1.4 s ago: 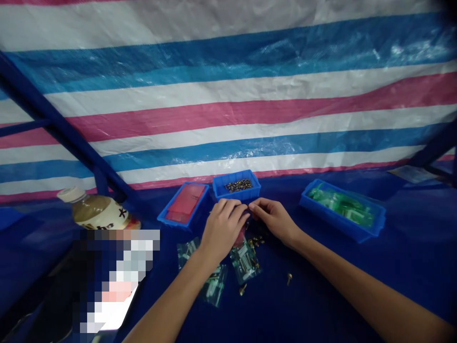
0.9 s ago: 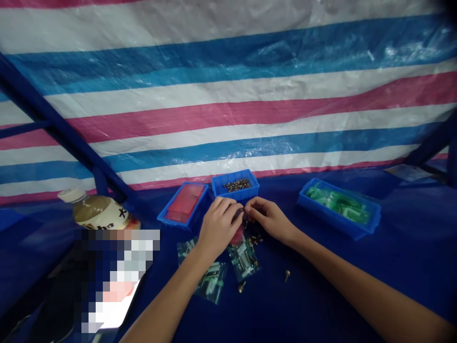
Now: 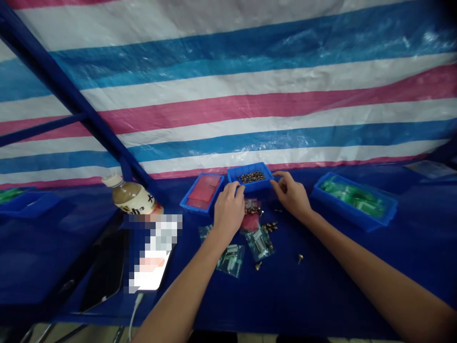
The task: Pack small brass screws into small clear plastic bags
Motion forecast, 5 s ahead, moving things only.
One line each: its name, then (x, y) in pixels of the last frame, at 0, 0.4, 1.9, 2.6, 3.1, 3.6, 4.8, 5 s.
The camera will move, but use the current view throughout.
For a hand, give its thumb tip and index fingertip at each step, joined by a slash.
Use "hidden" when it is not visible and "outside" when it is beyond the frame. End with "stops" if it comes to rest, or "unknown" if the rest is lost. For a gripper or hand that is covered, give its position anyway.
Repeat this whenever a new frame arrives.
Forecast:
left hand: (243, 196)/(246, 186) (237, 198)/(245, 184) (256, 205)/(259, 210) (258, 202)/(260, 199) (259, 204)/(259, 200) (247, 197)/(248, 197) (262, 206)/(260, 204) (266, 210)/(260, 205)
right hand: (274, 182)/(275, 175) (264, 213)/(259, 209) (259, 203)/(260, 211) (263, 198)/(262, 206) (262, 200)/(261, 205) (267, 179)/(264, 174) (272, 196)/(270, 200) (269, 200)/(265, 205)

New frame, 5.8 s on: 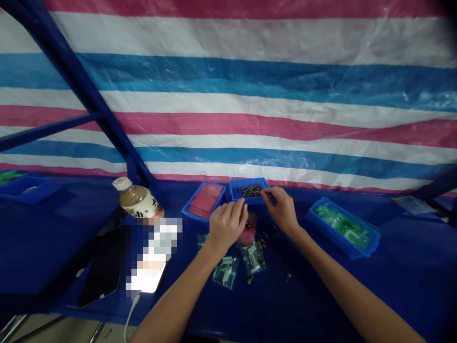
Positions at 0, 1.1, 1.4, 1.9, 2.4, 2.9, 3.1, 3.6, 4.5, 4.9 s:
smartphone with lit screen: (154, 258) (154, 258) (163, 245) (161, 254) (158, 258) (158, 258) (158, 260) (157, 260) (155, 268) (151, 268)
left hand: (244, 212)/(245, 201) (195, 251)/(188, 248) (171, 238)/(164, 227) (147, 249)/(153, 239) (157, 275)/(147, 257) (159, 275)/(142, 257) (163, 275)/(151, 258) (163, 276)/(131, 259) (164, 288)/(130, 263) (152, 292)/(132, 262)
right hand: (264, 196)/(261, 195) (278, 205)/(275, 205) (276, 207)/(273, 207) (272, 208)/(271, 209) (270, 210)/(269, 210) (270, 210)/(269, 212) (269, 211)/(268, 212) (269, 212)/(267, 213) (266, 214)/(264, 215) (266, 215)/(264, 215)

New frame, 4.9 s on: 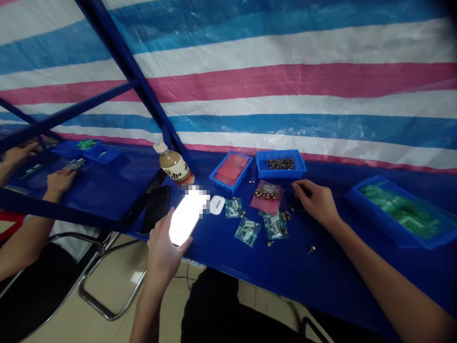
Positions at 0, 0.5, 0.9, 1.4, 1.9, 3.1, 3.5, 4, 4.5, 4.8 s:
left hand: (187, 233)/(172, 209) (189, 234)/(172, 210) (196, 230)/(172, 215) (200, 219)/(171, 207) (261, 244)/(260, 220) (291, 198)/(283, 200) (291, 198)/(283, 198) (291, 200)/(283, 196) (284, 194)/(285, 193) (284, 192)/(279, 183)
right hand: (295, 186)/(292, 187) (295, 187)/(292, 187) (295, 186)/(292, 187) (295, 187)/(292, 187) (282, 201)/(282, 195) (291, 197)/(295, 198) (295, 188)/(298, 183) (291, 192)/(294, 184) (290, 193)/(289, 195) (292, 186)/(292, 187)

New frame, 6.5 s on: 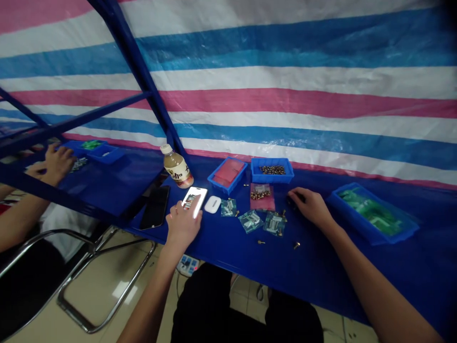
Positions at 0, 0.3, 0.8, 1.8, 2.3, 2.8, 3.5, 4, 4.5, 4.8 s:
left hand: (199, 211)/(198, 196) (199, 210)/(198, 196) (197, 209)/(190, 192) (294, 198)/(295, 189) (283, 197)/(281, 191) (279, 197)/(279, 191) (267, 188)/(263, 190) (270, 189)/(266, 192) (271, 189)/(267, 192) (280, 197)/(277, 197)
right hand: (291, 194)/(288, 197) (291, 194)/(288, 196) (290, 198)/(289, 199) (297, 191)/(291, 189) (289, 191)/(287, 187) (285, 194)/(282, 197) (283, 197)/(281, 193) (285, 198)/(285, 201) (283, 197)/(280, 197) (284, 199)/(277, 196)

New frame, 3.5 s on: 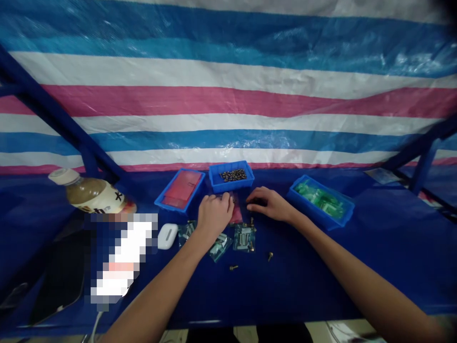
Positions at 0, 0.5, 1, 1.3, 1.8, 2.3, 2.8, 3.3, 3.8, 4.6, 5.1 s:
left hand: (231, 200)/(227, 202) (234, 201)/(231, 203) (235, 201)/(232, 203) (246, 207)/(243, 207) (244, 205)/(244, 202) (242, 206)/(243, 202) (241, 205)/(241, 208) (241, 205)/(241, 207) (234, 202)/(233, 193) (233, 202)/(235, 194) (235, 199)/(237, 194)
right hand: (249, 207)/(247, 201) (251, 207)/(252, 209) (249, 206)/(246, 206) (250, 209)/(243, 206) (253, 202)/(246, 197) (251, 203)/(249, 205) (252, 138)/(250, 127) (249, 146)/(241, 130) (249, 170)/(241, 162) (238, 199)/(236, 202) (240, 195)/(237, 199)

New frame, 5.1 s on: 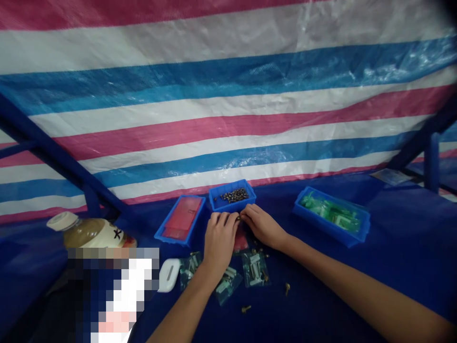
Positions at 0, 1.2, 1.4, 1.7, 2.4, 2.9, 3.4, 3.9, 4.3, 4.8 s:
left hand: (238, 222)/(239, 215) (230, 223)/(232, 218) (227, 227)/(232, 220) (226, 226)/(232, 222) (237, 220)/(237, 216) (229, 219)/(233, 214) (226, 217)/(230, 216) (236, 219)/(237, 222) (236, 218)/(237, 218) (221, 215)/(227, 214)
right hand: (243, 217)/(241, 221) (249, 204)/(247, 194) (241, 221)/(238, 218) (239, 227)/(240, 228) (242, 216)/(240, 219) (249, 204)/(246, 204) (238, 226)/(235, 224) (239, 220)/(238, 220) (241, 219)/(241, 222) (240, 220)/(236, 218)

